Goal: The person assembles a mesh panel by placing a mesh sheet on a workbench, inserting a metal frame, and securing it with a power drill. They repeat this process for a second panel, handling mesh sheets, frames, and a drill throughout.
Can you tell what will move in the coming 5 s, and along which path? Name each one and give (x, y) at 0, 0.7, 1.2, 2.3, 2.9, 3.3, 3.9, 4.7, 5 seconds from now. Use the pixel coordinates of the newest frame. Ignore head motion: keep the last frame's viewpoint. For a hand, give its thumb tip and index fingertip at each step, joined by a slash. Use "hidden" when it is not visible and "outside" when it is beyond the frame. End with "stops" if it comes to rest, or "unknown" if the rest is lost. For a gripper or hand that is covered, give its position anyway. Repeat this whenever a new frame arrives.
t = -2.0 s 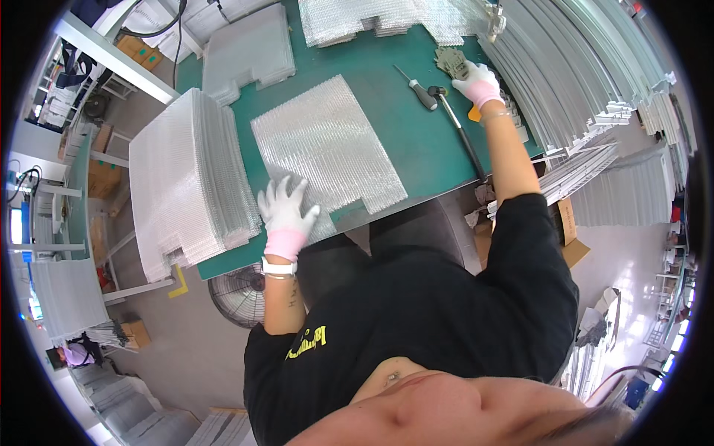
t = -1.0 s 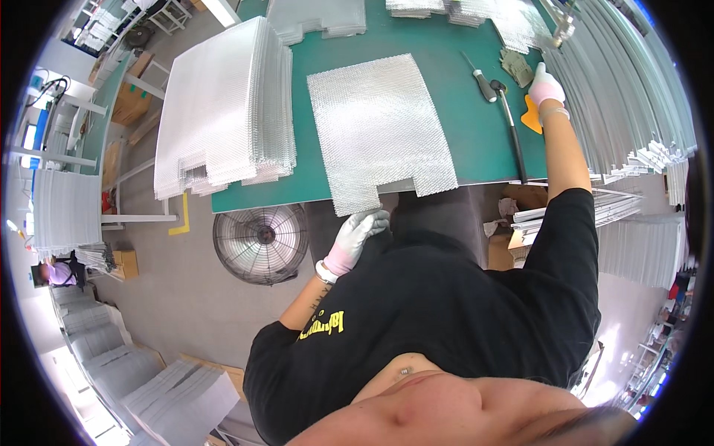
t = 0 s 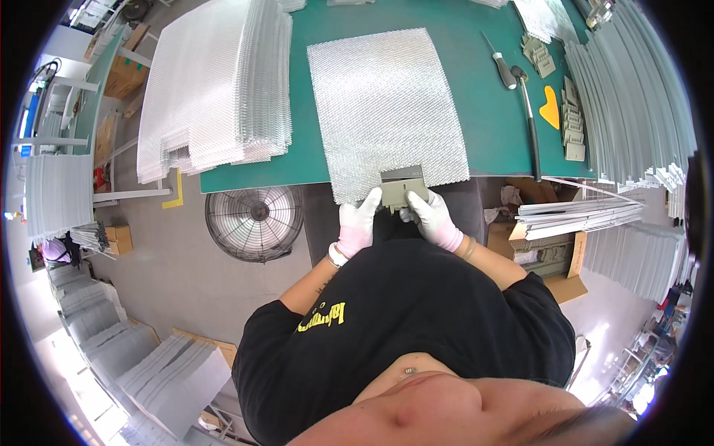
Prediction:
silver mesh sheet: (385, 111) (384, 115) (400, 132) (397, 96) (393, 72) (393, 72) (393, 72) (384, 66) (384, 67)
olive plastic latch plate: (403, 192) (400, 191) (447, 211) (421, 157) (389, 125) (389, 125) (389, 125) (382, 113) (380, 115)
aluminium frame strip: hidden hidden hidden hidden (534, 208) (470, 247) (467, 207) (462, 212) (463, 217)
left hand: (381, 194)/(384, 194) (396, 221)/(403, 217) (440, 188)/(446, 150) (413, 170)/(419, 130) (457, 218)/(462, 189) (196, 232)/(254, 217) (329, 178)/(288, 158) (435, 104)/(449, 100) (433, 105)/(447, 103)
right hand: (408, 194)/(398, 199) (415, 192)/(410, 195) (464, 196)/(445, 190) (522, 165)/(516, 166) (471, 204)/(460, 197) (619, 226)/(609, 214) (484, 67)/(470, 77) (464, 171)/(463, 137) (463, 169)/(463, 134)

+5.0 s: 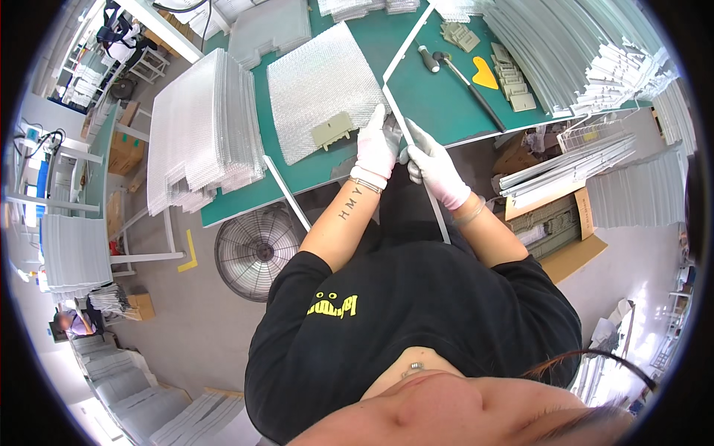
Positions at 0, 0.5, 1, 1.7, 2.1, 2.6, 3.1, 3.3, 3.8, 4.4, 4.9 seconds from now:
silver mesh sheet: (325, 90) (324, 88) (324, 90) (318, 96) (318, 99) (312, 77) outside outside outside outside (284, 9)
olive plastic latch plate: (331, 129) (330, 127) (328, 126) (338, 129) (336, 135) (346, 143) (292, 93) (302, 51) (318, 65) (325, 75) (326, 89)
aluminium frame strip: (432, 196) (429, 194) (429, 198) (437, 171) (431, 172) (448, 186) (413, 106) (409, 90) (406, 95) (407, 78) (402, 75)
left hand: (375, 109)/(388, 104) (384, 111)/(387, 102) (377, 105)/(385, 99) (374, 158)/(373, 142) (282, 160)/(280, 150) (283, 176)/(245, 156) (206, 147)/(196, 128) (233, 86)/(224, 78) (265, 96)/(256, 86) (229, 74)/(218, 56) (237, 102)/(225, 87)
right hand: (411, 150)/(406, 123) (411, 152)/(404, 126) (414, 157)/(407, 132) (383, 94)/(382, 96) (381, 111)/(380, 108) (413, 112)/(410, 110) (386, 37)/(382, 34) (393, 22)/(402, 22) (387, 41)/(387, 27) (387, 4)/(408, 15) (405, 26)/(403, 20)

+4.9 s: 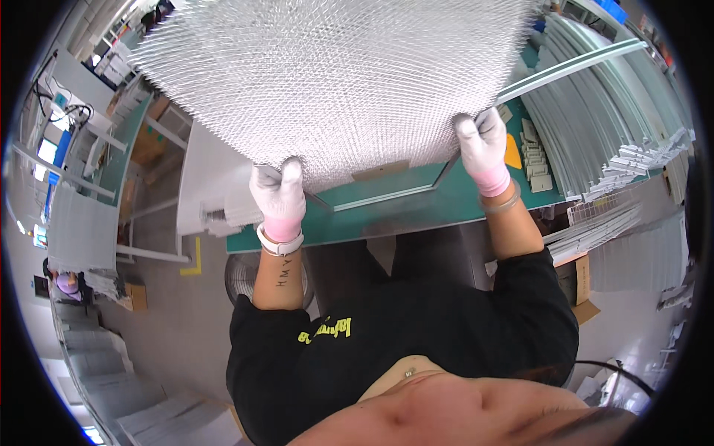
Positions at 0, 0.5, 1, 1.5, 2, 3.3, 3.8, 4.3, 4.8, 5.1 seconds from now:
silver mesh sheet: (351, 78) (358, 106) (367, 82) (361, 93) (357, 111) (379, 134) (382, 157) (386, 163) (394, 182) (396, 183)
olive plastic latch plate: (380, 171) (382, 179) (383, 166) (386, 178) (386, 182) (391, 209) (392, 217) (392, 224) stops
aluminium frame strip: (446, 168) (443, 171) (453, 165) (449, 167) (446, 165) (460, 199) (464, 205) (460, 208) stops
left hand: (293, 159)/(282, 140) (304, 176)/(291, 157) (274, 131)/(261, 105) (300, 150)/(277, 122) (307, 179)/(285, 155) (302, 183)/(278, 163) (315, 222)/(294, 200) (316, 215)/(311, 202) (327, 220)/(315, 199) (329, 217)/(320, 200)
right hand: (457, 118)/(455, 109) (457, 133)/(455, 113) (463, 99)/(470, 79) (451, 99)/(457, 76) (472, 120)/(471, 89) (489, 155)/(498, 133) (500, 173)/(506, 149) (472, 181)/(468, 167) (467, 189)/(465, 165) (465, 188)/(464, 164)

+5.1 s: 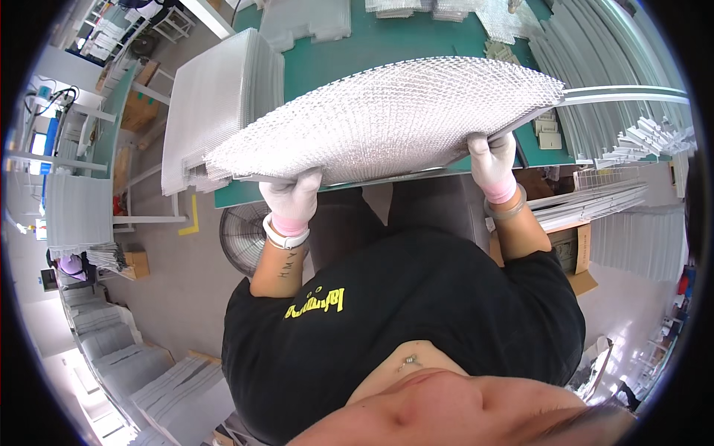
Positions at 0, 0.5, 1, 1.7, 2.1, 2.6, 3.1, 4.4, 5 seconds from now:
silver mesh sheet: (390, 125) (383, 111) (386, 111) (387, 117) (385, 111) (378, 108) (380, 107) (388, 211) (414, 246)
olive plastic latch plate: (383, 174) (382, 175) (382, 177) (382, 177) (379, 177) (373, 171) (371, 163) (366, 153) (381, 152)
aluminium frame strip: (460, 158) (461, 158) (460, 163) (462, 165) (476, 155) (471, 154) (467, 150) (447, 148) (469, 170)
left hand: (314, 163)/(303, 146) (258, 126)/(240, 107) (262, 119)/(254, 98) (264, 129)/(259, 112) (256, 101)/(243, 89) (224, 82)/(237, 67) (285, 108)/(273, 89) (258, 273)/(309, 245) (404, 180)/(408, 153)
right hand: (470, 135)/(469, 109) (472, 124)/(470, 105) (472, 128)/(473, 108) (473, 131)/(470, 116) (505, 101)/(501, 83) (504, 96)/(502, 81) (520, 106)/(522, 88) (497, 208)/(488, 184) (503, 230)/(507, 226)

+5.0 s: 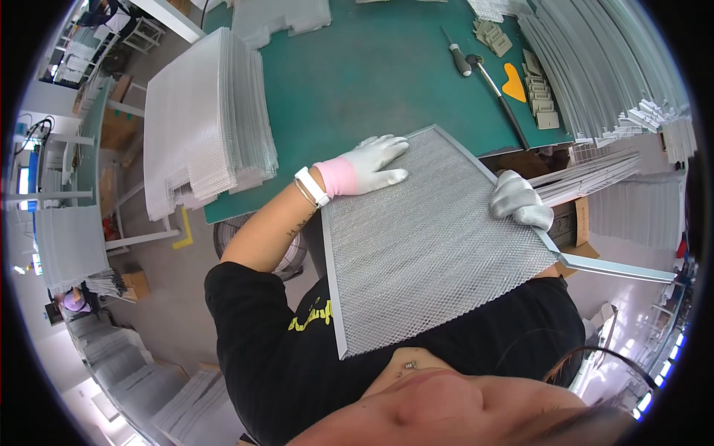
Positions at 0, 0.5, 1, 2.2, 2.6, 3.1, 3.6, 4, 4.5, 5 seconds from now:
silver mesh sheet: (424, 245) (426, 244) (365, 94) (367, 88) (367, 92) (372, 121) (356, 141) (344, 123) (339, 125) (340, 139)
olive plastic latch plate: (386, 155) (393, 151) (377, 143) (384, 143) (377, 146) (382, 154) (375, 164) (367, 161) (365, 162) (357, 176)
aluminium frame strip: (474, 161) (476, 160) (460, 86) (467, 95) (466, 96) (469, 122) (449, 145) (452, 132) (450, 132) (460, 140)
left hand: (404, 175)/(405, 144) (375, 158)/(364, 157) (262, 128)/(234, 118) (262, 131)/(248, 119) (265, 128)/(255, 114) (269, 147)/(253, 121) (265, 139)/(172, 133) (242, 109)/(184, 102) (218, 124)/(183, 106) (231, 135)/(195, 121)
right hand: (518, 225)/(521, 220) (515, 227)/(519, 221) (420, 124)/(440, 88) (479, 41)/(590, 1) (489, 47)/outside (494, 91)/(462, 60) (404, 97)/(324, 91) (396, 65)/(319, 62) (386, 77)/(313, 54) (328, 105)/(303, 80)

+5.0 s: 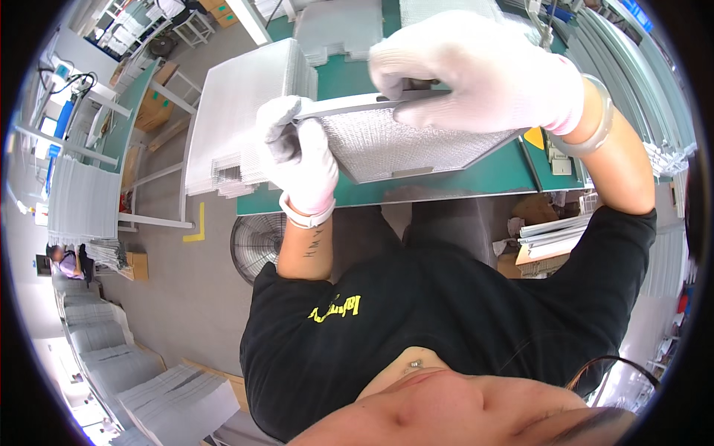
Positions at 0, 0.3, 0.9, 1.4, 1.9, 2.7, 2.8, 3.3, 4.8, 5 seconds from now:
silver mesh sheet: (404, 140) (394, 143) (396, 137) (417, 122) (396, 112) (413, 117) (410, 118) (410, 123) (406, 99) (402, 103)
olive plastic latch plate: (412, 171) (403, 176) (407, 178) (423, 170) (342, 110) (350, 103) (347, 104) (346, 103) (373, 68) (374, 69)
aluminium frame strip: (489, 153) (482, 151) (477, 160) (508, 127) (497, 161) (417, 85) (416, 86) (410, 103) (372, 28) (394, 111)
black-handled mallet: (527, 154) (527, 154) (527, 154) (527, 154) (520, 138) (590, 145) (627, 128) (543, 149) (534, 143) (534, 143)
power drill with grey attachment: hidden hidden hidden (567, 33) (567, 33) (567, 33) (567, 33) (567, 33) (558, 44) (554, 51)
left hand: (309, 123)/(284, 103) (318, 114)/(291, 91) (318, 114)/(300, 92) (302, 108)/(285, 80) (506, 135)/(522, 132) (512, 128)/(515, 86) (512, 128)/(517, 89) (507, 153)/(515, 136) (517, 136)/(516, 127) (517, 135)/(515, 125)
right hand: (406, 111)/(392, 90) (357, 109)/(327, 91) (409, 101)/(366, 81) (548, 94)/(548, 74) (518, 148)/(521, 131) (593, 183)/(587, 141) (615, 177)/(620, 134) (538, 169)/(534, 136) (600, 6)/outside (596, 14)/outside

